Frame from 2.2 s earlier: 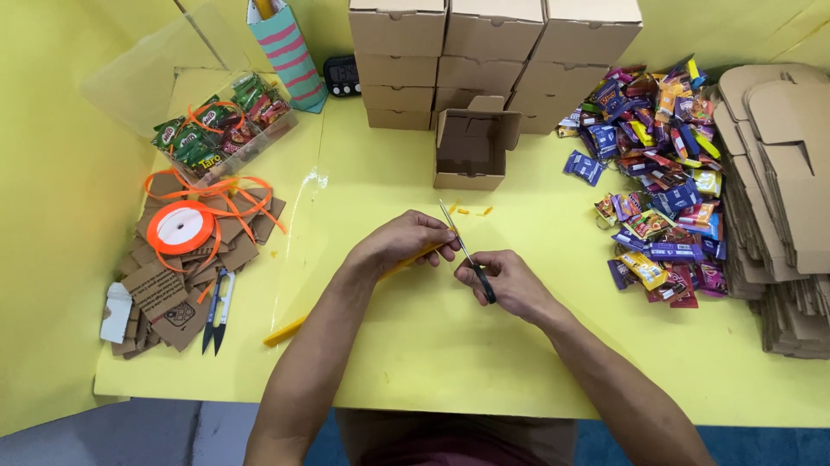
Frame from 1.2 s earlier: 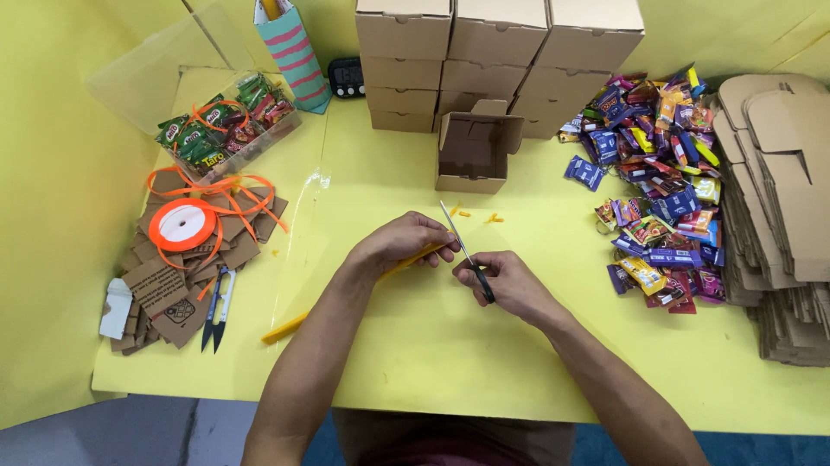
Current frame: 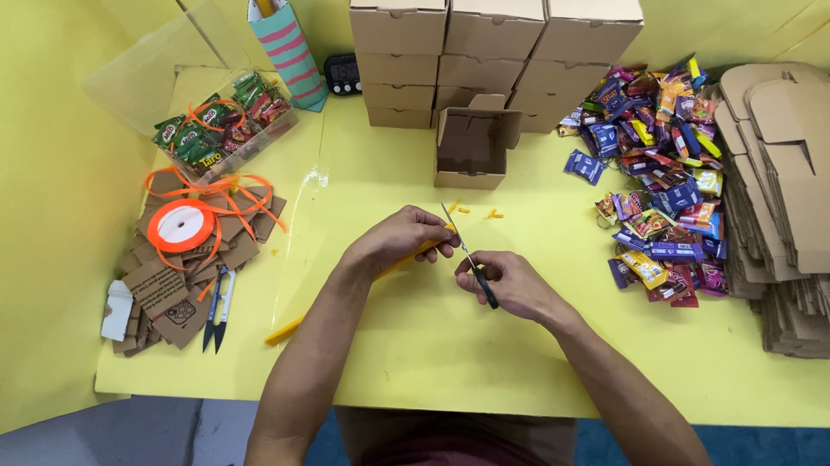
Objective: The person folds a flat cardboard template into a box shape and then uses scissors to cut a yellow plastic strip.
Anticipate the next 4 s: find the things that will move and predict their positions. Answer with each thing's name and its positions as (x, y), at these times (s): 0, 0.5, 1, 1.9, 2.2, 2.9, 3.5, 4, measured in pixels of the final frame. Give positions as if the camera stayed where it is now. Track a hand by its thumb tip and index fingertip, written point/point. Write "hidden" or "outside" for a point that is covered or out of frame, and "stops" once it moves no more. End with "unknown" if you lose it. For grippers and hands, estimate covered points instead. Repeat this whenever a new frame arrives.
black-handled scissors: (471, 260) (470, 260) (469, 261) (469, 257) (468, 257) (483, 247) (554, 224) (559, 217)
long yellow plastic strip: (384, 272) (383, 272) (383, 273) (388, 273) (387, 273) (380, 274) (307, 278) (311, 266)
left hand: (452, 236)/(458, 245) (452, 236)/(457, 244) (451, 236)/(456, 244) (456, 239)/(458, 248) (455, 240)/(456, 249) (453, 232)/(455, 245) (394, 201)/(393, 199) (382, 190)/(374, 189)
right hand: (455, 282)/(460, 279) (453, 283)/(460, 280) (454, 284)/(463, 284) (455, 276)/(460, 281) (453, 276)/(460, 283) (466, 291)/(481, 262) (531, 253)/(574, 233) (530, 246)/(578, 235)

